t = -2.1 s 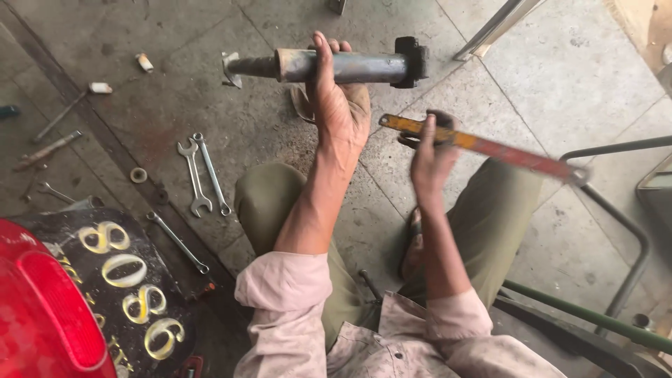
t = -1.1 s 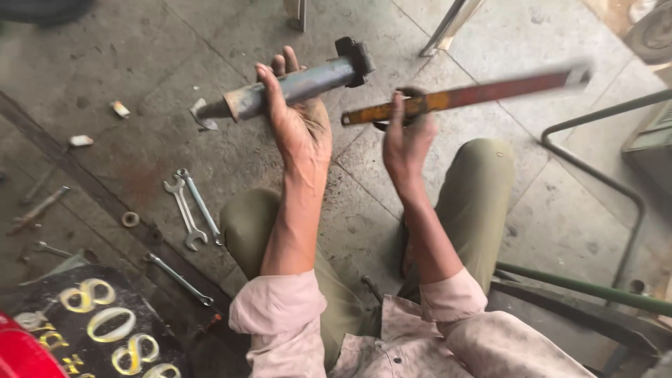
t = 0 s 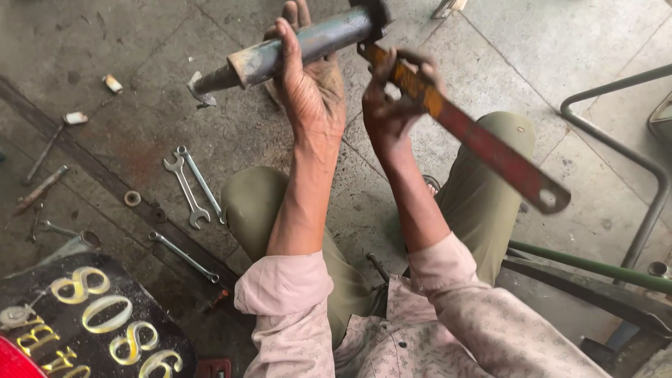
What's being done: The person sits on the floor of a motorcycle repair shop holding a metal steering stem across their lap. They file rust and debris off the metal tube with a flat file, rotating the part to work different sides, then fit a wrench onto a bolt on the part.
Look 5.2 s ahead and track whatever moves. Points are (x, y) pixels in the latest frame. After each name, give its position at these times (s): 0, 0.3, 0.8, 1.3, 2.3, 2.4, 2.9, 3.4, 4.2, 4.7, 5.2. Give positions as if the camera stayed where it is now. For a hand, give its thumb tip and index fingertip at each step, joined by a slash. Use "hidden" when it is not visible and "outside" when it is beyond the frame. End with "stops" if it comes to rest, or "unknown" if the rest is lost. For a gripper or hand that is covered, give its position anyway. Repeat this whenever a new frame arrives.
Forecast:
black tubular metal swingarm (steering stem part): (289, 53) (289, 52) (285, 55) (286, 49) (272, 48) (263, 55) (281, 72) (274, 108) (308, 122) (314, 124) (290, 114)
red and yellow flat blade (file): (462, 126) (467, 85) (403, 26) (511, 100) (493, 60) (466, 18) (496, 168) (476, 160) (432, 256) (427, 228) (438, 102)
left hand: (284, 37)/(280, 27) (282, 37)/(282, 31) (285, 39)/(282, 21) (284, 34)/(283, 10) (280, 28)/(292, 34) (265, 27)/(276, 31) (290, 44)/(307, 65) (308, 99)/(310, 116) (344, 126)/(342, 134) (353, 138)/(348, 139) (328, 123)/(323, 128)
right hand: (388, 56)/(423, 67) (382, 37)/(417, 36) (368, 61)/(387, 43) (430, 48)/(475, 36) (409, 42)/(442, 21) (402, 41)/(422, 19) (394, 129)/(394, 126) (385, 168)/(381, 163) (387, 229)/(370, 216) (387, 229)/(371, 211) (371, 133)/(369, 127)

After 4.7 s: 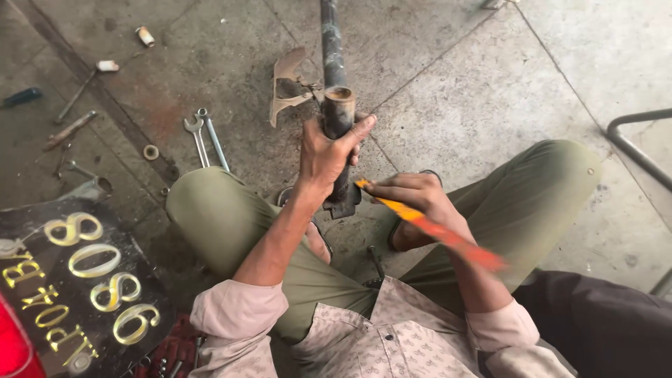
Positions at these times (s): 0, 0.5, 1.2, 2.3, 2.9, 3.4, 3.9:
black tubular metal swingarm (steering stem part): (337, 105) (315, 92) (345, 71) (327, 81) (340, 83) (355, 95) (363, 97)
red and yellow flat blade (file): (430, 227) (469, 101) (393, 135) (402, 101) (408, 156) (402, 191) (394, 184)
left hand: (373, 125)/(368, 126) (350, 107)/(345, 111) (374, 121)/(366, 127) (354, 122)/(347, 135) (368, 131)/(358, 143) (381, 145)/(370, 152) (389, 156)/(377, 162)
right hand: (391, 221)/(378, 201) (395, 123)/(394, 116) (375, 128)/(375, 126) (398, 91)/(400, 74) (372, 138)/(362, 127) (366, 158)/(366, 147) (363, 153)/(362, 146)

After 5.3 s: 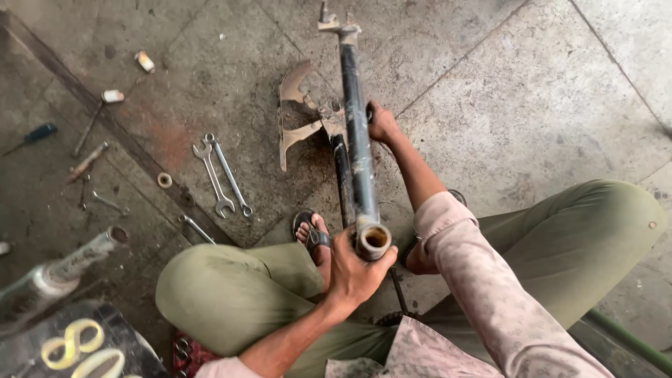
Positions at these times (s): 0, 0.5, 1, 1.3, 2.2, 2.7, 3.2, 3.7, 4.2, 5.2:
black tubular metal swingarm (steering stem part): (359, 158) (345, 159) (338, 160) (336, 158) (333, 158) (330, 162) (331, 166) (323, 166) (325, 162) (322, 172)
red and yellow flat blade (file): hidden hidden (425, 128) (424, 143) (418, 165) (414, 171) (416, 163) (414, 142) (422, 143) (411, 89)
left hand: (393, 249)/(381, 247) (379, 247)/(365, 260) (373, 241)/(361, 254) (372, 242)/(360, 252) (369, 238)/(359, 242) (369, 239)/(361, 248) (369, 243)/(359, 253) (362, 240)/(351, 250) (363, 238)/(354, 245) (360, 251)/(352, 253)
right hand: (368, 126)/(370, 109) (367, 108)/(361, 84) (362, 119)/(367, 111) (368, 120)/(363, 115) (362, 143)/(355, 130) (358, 149)/(353, 132) (370, 136)/(361, 120) (366, 159)/(360, 120) (373, 167)/(378, 155) (389, 95)/(353, 104)

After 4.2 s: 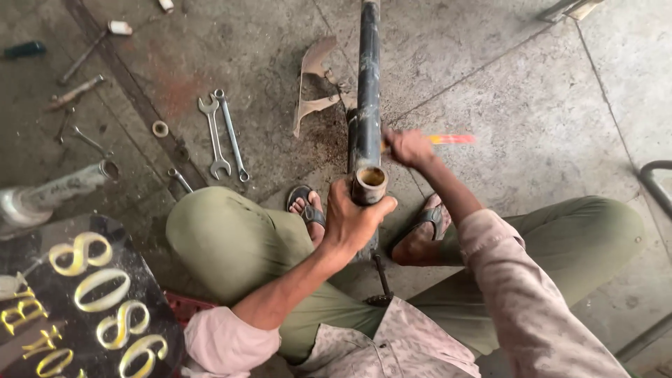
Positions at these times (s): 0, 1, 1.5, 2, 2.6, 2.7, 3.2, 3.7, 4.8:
black tubular metal swingarm (steering stem part): (368, 121) (363, 130) (363, 128) (363, 120) (356, 144) (376, 131) (550, 32) (427, 32) (270, 82)
red and yellow flat blade (file): (433, 140) (432, 86) (430, 90) (417, 143) (454, 67) (462, 101) (550, 131) (550, 145) (432, 143)
left hand: (390, 201)/(379, 208) (388, 213)/(378, 214) (388, 215)/(376, 218) (387, 212)/(372, 209) (370, 176)/(345, 166) (381, 165)/(360, 143) (530, 87)/outside (385, 49)/outside (287, 70)/(283, 94)
right hand: (381, 155)/(387, 144) (410, 88)/(373, 90) (377, 122)/(365, 107) (367, 164)/(366, 154) (408, 87)/(432, 80) (418, 116)/(448, 75) (520, 72)/outside (486, 95)/(534, 13) (431, 147)/(422, 141)

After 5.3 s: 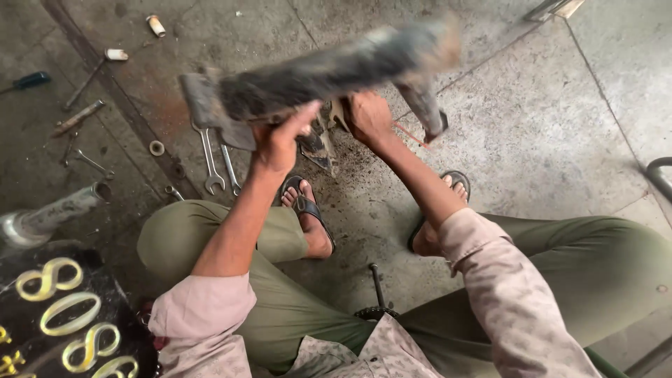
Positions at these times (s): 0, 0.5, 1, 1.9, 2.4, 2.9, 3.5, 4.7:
black tubular metal swingarm (steering stem part): (320, 79) (357, 51) (392, 49) (407, 58) (411, 51) (418, 70) (413, 74) (376, 53)
red and yellow flat blade (file): (399, 127) (400, 125) (400, 126) (401, 129) (399, 143) (405, 158) hidden (358, 129)
left hand: (307, 105)/(308, 105) (335, 92)/(316, 63) (360, 93)/(342, 90) (368, 99)/(345, 61) (376, 90)/(361, 77) (388, 107)/(365, 76) (374, 109)/(362, 83) (345, 99)/(341, 92)
right hand: (338, 104)/(342, 90) (350, 98)/(351, 102) (365, 76)/(365, 55) (439, 114)/(429, 95) (428, 100)/(417, 83) (358, 113)/(357, 104) (363, 148)/(361, 139) (349, 143)/(348, 124)

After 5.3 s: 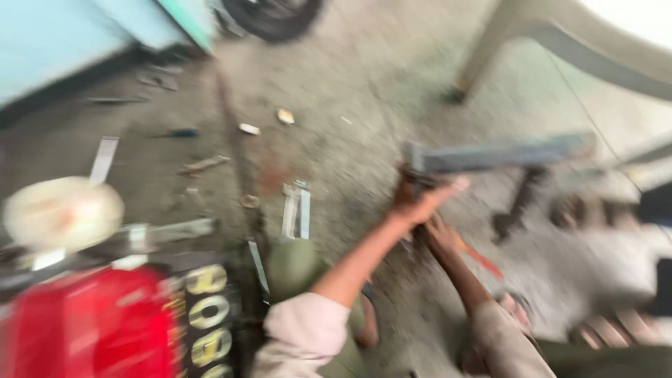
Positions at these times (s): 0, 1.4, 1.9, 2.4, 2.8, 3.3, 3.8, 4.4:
black tubular metal swingarm (steering stem part): (488, 160) (506, 157) (534, 171) (532, 160) (532, 167) (529, 161) (442, 129) (436, 130)
red and yellow flat blade (file): (470, 253) (463, 251) (469, 255) (477, 260) (479, 265) (442, 251) (407, 238) (401, 220)
left hand: (466, 183)/(458, 164) (470, 186)/(449, 159) (497, 191)/(476, 177) (494, 185)/(470, 180) (495, 188)/(474, 181) (486, 185)/(472, 172) (431, 154)/(416, 159) (422, 155)/(412, 162)
right hand: (427, 229)/(426, 214) (420, 227)/(423, 219) (421, 223)/(421, 213) (425, 234)/(425, 223) (405, 224)/(405, 214) (411, 225)/(411, 216) (404, 242)/(403, 231) (400, 230)/(400, 220)

